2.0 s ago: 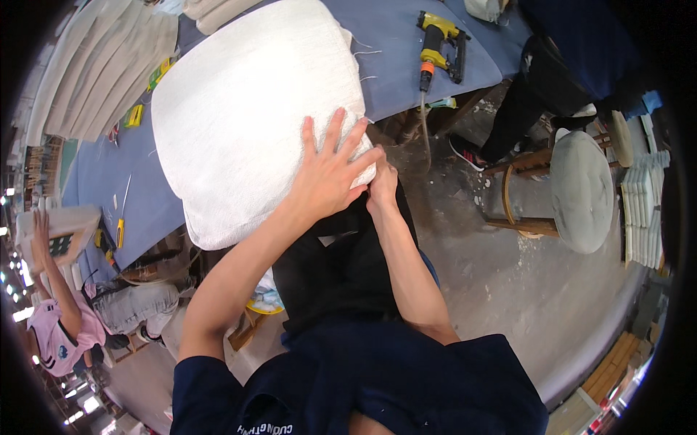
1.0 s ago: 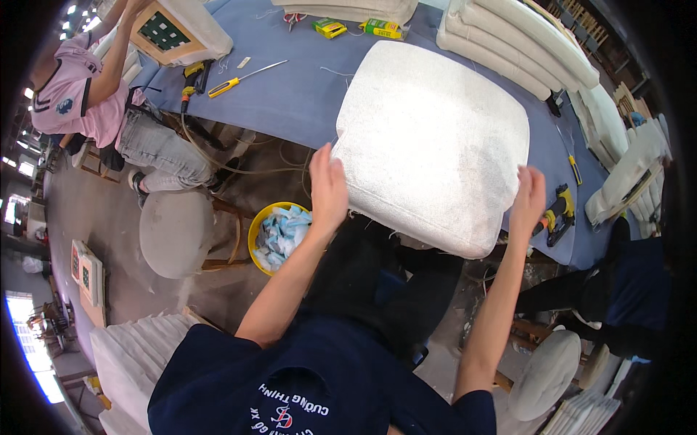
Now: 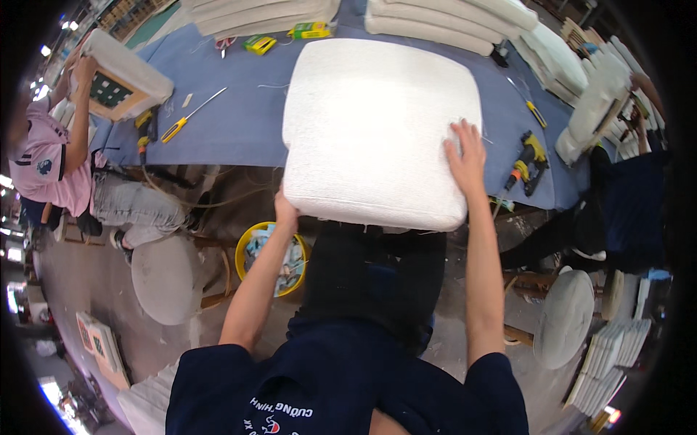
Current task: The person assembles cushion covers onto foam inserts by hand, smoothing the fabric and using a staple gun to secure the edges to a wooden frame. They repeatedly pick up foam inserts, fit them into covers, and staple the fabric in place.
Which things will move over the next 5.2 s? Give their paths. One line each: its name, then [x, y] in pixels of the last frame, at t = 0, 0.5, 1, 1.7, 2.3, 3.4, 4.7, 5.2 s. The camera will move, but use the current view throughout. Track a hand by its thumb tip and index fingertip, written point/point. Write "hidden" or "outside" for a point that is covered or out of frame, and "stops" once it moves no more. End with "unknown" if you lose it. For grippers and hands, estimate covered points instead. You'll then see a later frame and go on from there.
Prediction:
white fabric-covered seat cushion with wooden frame: [379, 133] [388, 137] [394, 135] [389, 133] [380, 142] hidden hidden hidden
left hand: [291, 184]/[299, 178] [295, 180]/[290, 167] [436, 211]/[451, 180] [463, 226]/[464, 218] [272, 191]/[252, 167] unknown
right hand: [446, 144]/[454, 128] [465, 215]/[450, 206] [462, 215]/[448, 214] [449, 202]/[441, 195] [464, 227]/[459, 221] unknown

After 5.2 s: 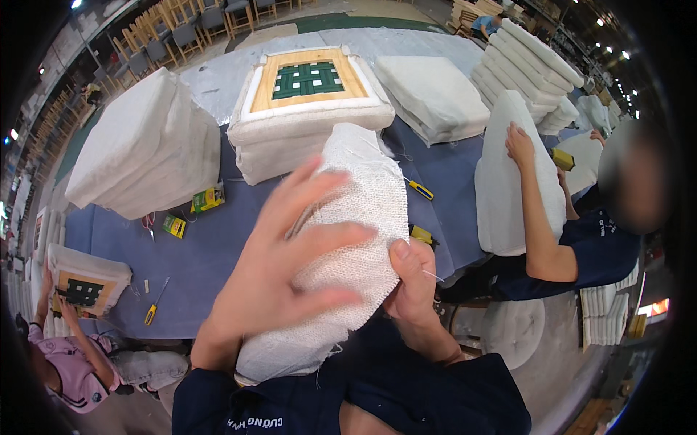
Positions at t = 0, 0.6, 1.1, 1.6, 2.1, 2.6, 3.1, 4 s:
white fabric-covered seat cushion with wooden frame: [332, 256] [257, 257] [252, 260] [260, 244] [256, 235] [258, 217] [269, 205] [298, 227]
left hand: [353, 292]/[356, 223] [267, 317]/[237, 206] [264, 259]/[277, 224] [281, 201]/[288, 159] [249, 166]/[236, 130] [283, 274]/[277, 251] [303, 293]/[305, 288] [287, 326]/[284, 329]
right hand: [394, 247]/[361, 234] [295, 296]/[294, 296] [332, 308]/[350, 205] [318, 253]/[320, 242] [291, 269]/[294, 274] [289, 249]/[289, 259] [327, 161]/[314, 181] [373, 215]/[345, 198]

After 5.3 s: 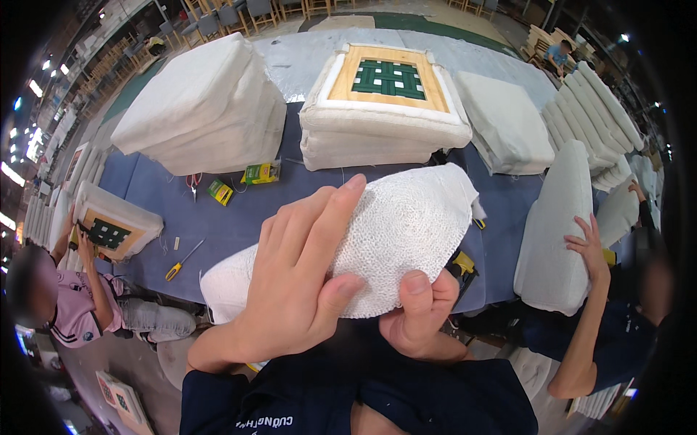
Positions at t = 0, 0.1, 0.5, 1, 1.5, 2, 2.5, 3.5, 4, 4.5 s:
white fabric-covered seat cushion with wooden frame: [343, 248] [346, 242] [333, 255] [296, 222] [260, 256] [287, 294] [288, 296] [247, 250] [254, 231] [302, 212]
yellow and black pneumatic staple gun: [463, 272] [463, 272] [463, 272] [463, 272] [463, 272] [463, 272] [463, 272] [463, 272] [455, 273] [412, 228]
small beige rectangular card: hidden hidden hidden [380, 241] [372, 246] [320, 281] [316, 296] [408, 238] [423, 251] [423, 251]
left hand: [362, 279]/[349, 183] [362, 279]/[339, 179] [373, 305]/[324, 175] [248, 240]/[195, 172] [314, 267]/[225, 187] [363, 296]/[264, 215] [374, 306]/[282, 219] [271, 167]/[273, 125] [267, 154]/[271, 103] [286, 159]/[305, 95]
right hand: [400, 266]/[385, 260] [408, 258]/[386, 254] [364, 290]/[355, 285] [377, 258]/[379, 248] [380, 272]/[379, 270] [360, 264]/[337, 208] [363, 272]/[323, 230] [411, 233]/[417, 221] [448, 264]/[469, 260] [362, 249]/[364, 226]

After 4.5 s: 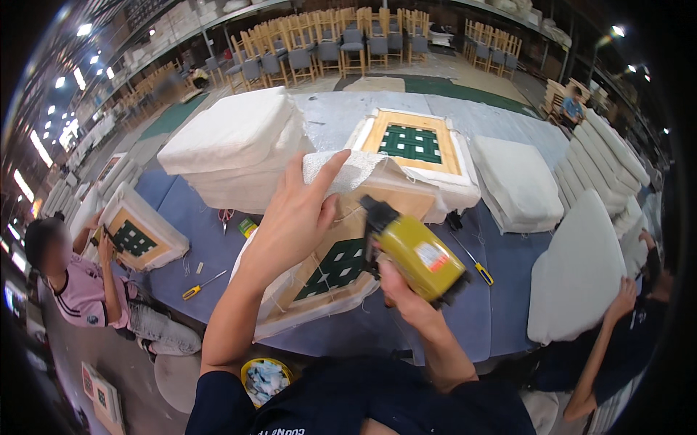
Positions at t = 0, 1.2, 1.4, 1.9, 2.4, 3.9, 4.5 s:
white fabric-covered seat cushion with wooden frame: [332, 239] [299, 255] [288, 265] [291, 255] [304, 254] [287, 262] [295, 260]
yellow and black pneumatic staple gun: [412, 252] [461, 319] stops
left hand: [325, 200]/[344, 154] [254, 247]/[257, 192] [281, 253]/[275, 203] [290, 244]/[284, 195] [289, 232]/[287, 184] [269, 232]/[272, 187] [278, 215]/[275, 178]
right hand: [376, 280]/[379, 261] [458, 267]/[449, 254] unknown

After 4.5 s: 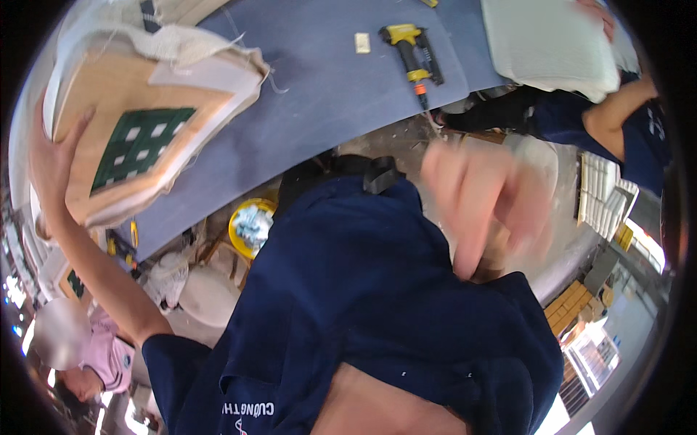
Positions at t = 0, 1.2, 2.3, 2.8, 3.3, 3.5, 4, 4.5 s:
white fabric-covered seat cushion with wooden frame: [142, 125] hidden [134, 144] stops
right hand: [524, 246]/[513, 207] [416, 346]/[392, 346] outside/[305, 413] [338, 434]/[303, 423] outside/[318, 426] outside/[330, 434] outside/[325, 427] outside/[328, 426]

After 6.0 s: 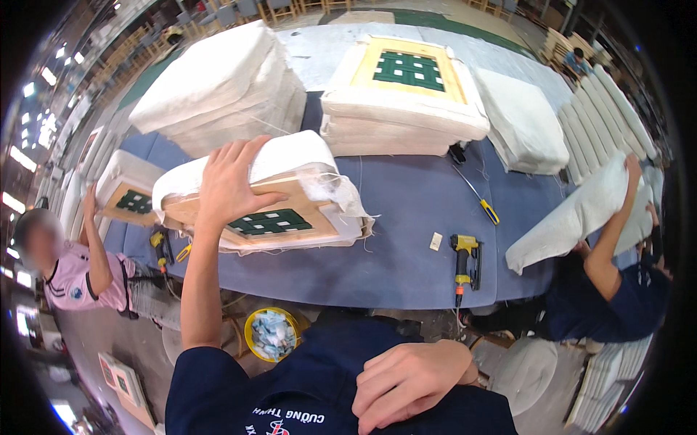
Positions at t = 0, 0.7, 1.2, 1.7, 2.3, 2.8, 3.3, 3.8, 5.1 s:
white fabric-covered seat cushion with wooden frame: [261, 198] [249, 180] [296, 163] [261, 171] [257, 208] [302, 209] [301, 206] [295, 196] [252, 204]
left hand: [277, 195]/[265, 138] [273, 165]/[281, 121] [337, 171]/[336, 91] [243, 180]/[240, 107] [232, 244]/[218, 165] [330, 262]/[339, 198] [319, 238]/[322, 223] [273, 206]/[261, 177] [296, 245]/[215, 182]
right hand: [386, 430]/[371, 428] [372, 269]/[362, 259] [348, 158]/[346, 123] [280, 151]/[257, 139] [321, 213]/[288, 226] [371, 238]/[356, 251] [365, 233]/[346, 244] [343, 223]/[342, 255] [442, 257]/[437, 242]

